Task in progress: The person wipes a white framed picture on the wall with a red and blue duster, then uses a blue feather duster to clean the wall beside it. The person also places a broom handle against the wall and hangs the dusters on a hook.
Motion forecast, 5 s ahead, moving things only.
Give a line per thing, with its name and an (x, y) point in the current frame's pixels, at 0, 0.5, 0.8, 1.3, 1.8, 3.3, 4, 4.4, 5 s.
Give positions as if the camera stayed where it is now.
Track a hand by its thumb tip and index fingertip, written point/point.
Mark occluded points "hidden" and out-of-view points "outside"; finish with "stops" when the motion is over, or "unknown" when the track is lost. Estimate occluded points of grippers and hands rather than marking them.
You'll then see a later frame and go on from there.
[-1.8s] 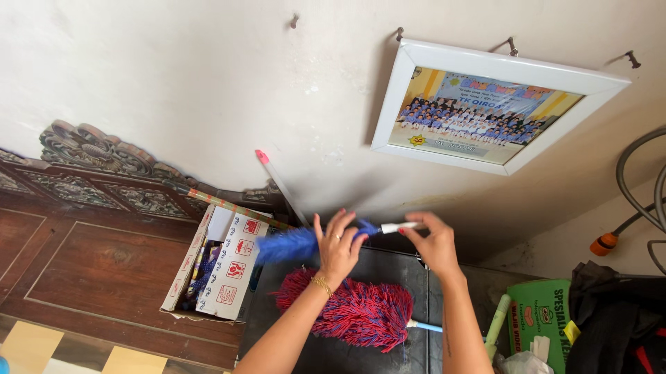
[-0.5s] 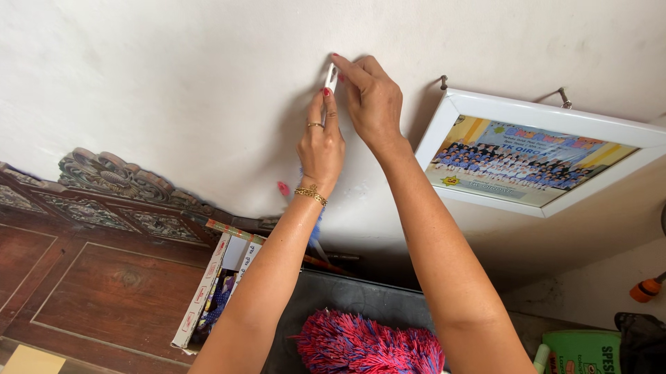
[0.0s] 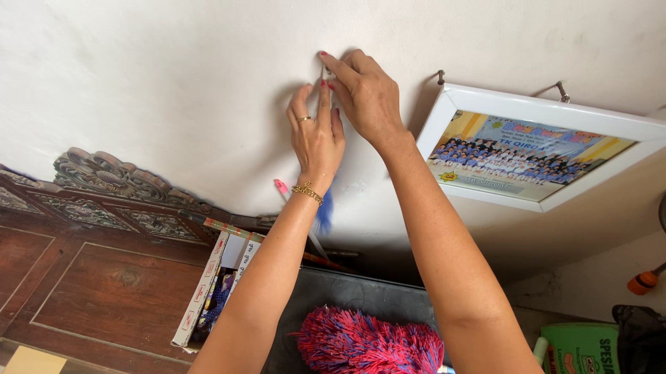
blue feather duster with white handle: (327, 197) (310, 146) stops
red and blue yarn duster: (395, 347) (395, 347) (404, 356) (401, 351) (450, 300) (416, 216) (348, 207) (342, 204) (342, 202)
left hand: (335, 111)/(325, 80) (360, 110)/(316, 69) (361, 114)/(316, 72) (357, 118)/(312, 70) (381, 137)/(365, 90) (395, 212)/(389, 172) (332, 103)/(314, 70) (332, 95)/(326, 63) (327, 107)/(324, 72)
right hand: (335, 80)/(323, 49) (340, 239)/(340, 228) (318, 339)/(318, 301) (322, 345)/(318, 324) (378, 258)/(377, 233) (424, 247)/(428, 224) (362, 238)/(364, 232) (349, 235)/(352, 227) (348, 236)/(349, 235)

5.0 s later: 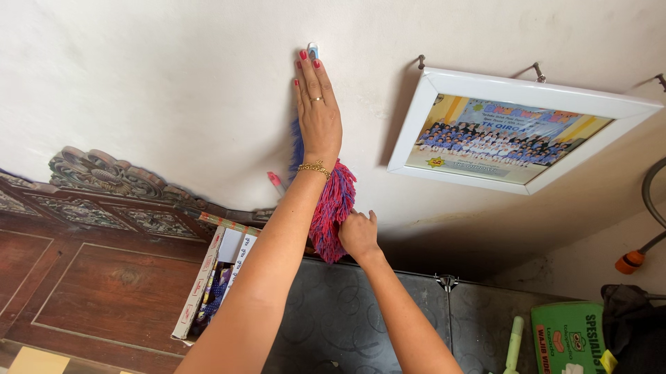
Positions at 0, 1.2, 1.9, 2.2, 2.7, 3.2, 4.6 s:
red and blue yarn duster: (336, 189) (332, 184) (329, 169) stops
white broom with pink tip: (280, 189) (280, 189) (280, 189) (280, 189) (280, 189) (290, 212) (365, 201)
left hand: (319, 95)/(315, 59) (315, 111)/(319, 73) (391, 119)/(374, 79) (398, 124)/(379, 83) (328, 204)/(311, 183) (287, 196)/(268, 176) (363, 247)/(360, 218)
right hand: (344, 224)/(345, 223) (341, 265)/(356, 249) (340, 268)/(356, 252) (339, 268)/(356, 252) (338, 266)/(354, 253) (302, 222)/(299, 204) (368, 232)/(372, 202)

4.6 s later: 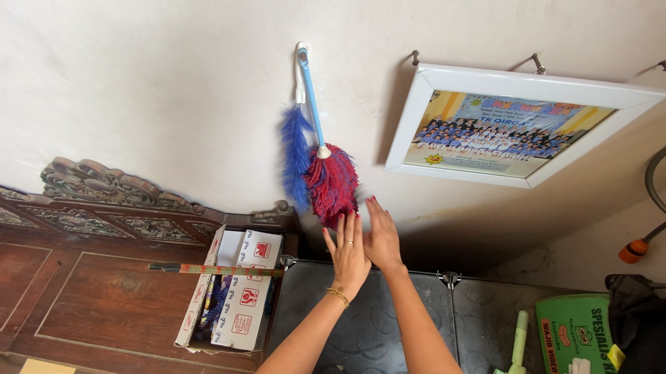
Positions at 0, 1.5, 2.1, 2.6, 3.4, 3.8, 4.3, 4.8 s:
white broom with pink tip: (361, 199) (524, 208) (554, 188) (548, 190) (507, 195) (493, 203) stops
left hand: (362, 245)/(358, 216) (490, 123)/(501, 71) (493, 105)/(514, 54) (491, 103)/(517, 55) (485, 107)/(510, 58) (480, 110)/(499, 61) (449, 131)/(464, 86) (424, 144)/(425, 101)
right hand: (366, 229)/(369, 199) (595, 165)/(607, 150) (647, 120)/outside (639, 117)/outside (626, 118)/(630, 106) (600, 143)/(609, 126) (580, 125)/(597, 76) (561, 138)/(589, 95)

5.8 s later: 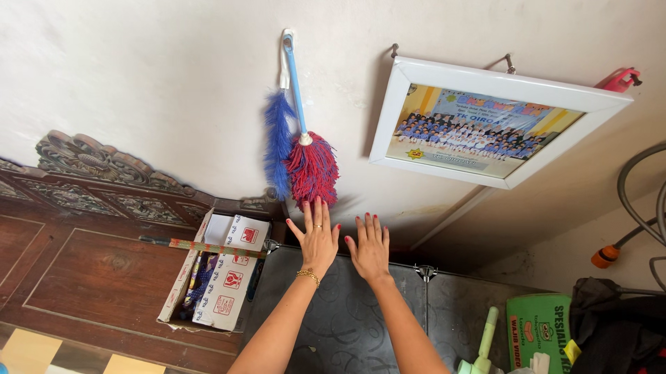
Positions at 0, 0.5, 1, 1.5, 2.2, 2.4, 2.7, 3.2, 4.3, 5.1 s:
patterned broom with black tip: (250, 252) (250, 252) (250, 252) (250, 252) (250, 252) (250, 252) (250, 252) (247, 237) (316, 208) (348, 217)
left hand: (337, 226)/(323, 201) (331, 250)/(317, 219) (325, 244)/(302, 217) (288, 222)/(262, 203) (224, 221)/(183, 213) (216, 225)/(174, 223) (201, 229)/(158, 229) (194, 208)/(148, 213) (314, 191)/(297, 189) (376, 115)/(361, 94)
right hand: (348, 238)/(360, 217) (348, 252)/(361, 233) (334, 250)/(344, 230) (297, 234)/(301, 209) (269, 230)/(268, 206) (277, 231)/(275, 207) (290, 233)/(289, 211) (301, 234)/(296, 212) (334, 214)/(333, 196) (367, 171)/(374, 157)

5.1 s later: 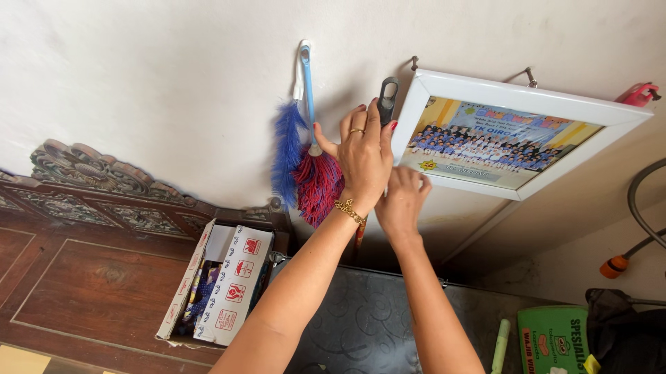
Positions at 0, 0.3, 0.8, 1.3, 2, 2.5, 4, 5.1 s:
patterned broom with black tip: (361, 229) (364, 194) (365, 192) (368, 194) (372, 192) (367, 197) stops
white framed group picture: (499, 140) (499, 140) (494, 143) (497, 146) (513, 145) (504, 140) (493, 144) (493, 144)
left hand: (390, 124)/(375, 104) (389, 119)/(375, 97) (399, 115)/(386, 92) (402, 110)/(399, 89) (396, 115)/(399, 83) (410, 120)/(403, 91) (415, 174)/(393, 134) (398, 268)/(389, 234)
right hand: (378, 180)/(384, 166) (458, 101)/(470, 72) (455, 94)/(458, 87) (451, 94)/(455, 89) (453, 94)/(457, 84) (456, 80)/(461, 71) (535, 146)/(596, 118) (408, 256)/(433, 242)

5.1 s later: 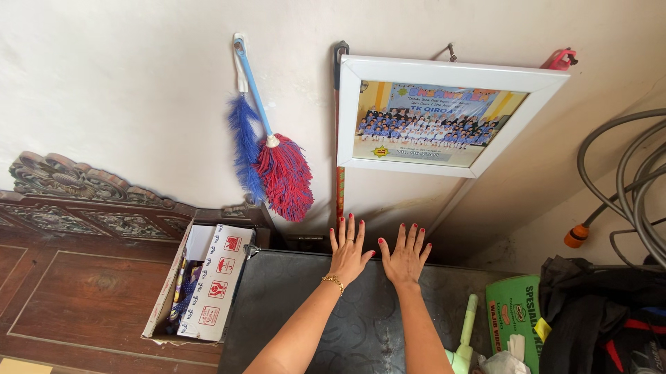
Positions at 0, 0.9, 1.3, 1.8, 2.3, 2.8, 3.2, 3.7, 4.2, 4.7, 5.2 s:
red and blue yarn duster: (280, 162) (280, 162) (280, 162) (280, 162) (280, 162) (283, 171) (280, 182) (280, 178) (309, 214) (313, 237) (314, 167)
left hand: (373, 252)/(361, 221) (373, 252)/(360, 220) (373, 255)/(360, 223) (367, 248)/(367, 222) (260, 92)/(232, 66) (243, 72)/(233, 59) (237, 69)/(236, 63) (238, 69)/(238, 67) (315, 132)/(312, 135) (438, 342)/(434, 333) (306, 261)/(282, 225)
right hand: (381, 240)/(405, 225) (380, 242)/(404, 224) (379, 243)/(403, 225) (380, 242)/(404, 225) (374, 246)/(401, 224) (371, 250)/(393, 226) (364, 245)/(381, 223) (371, 249)/(385, 229) (364, 228)/(359, 221) (349, 276)/(330, 243) (345, 242)/(348, 205)

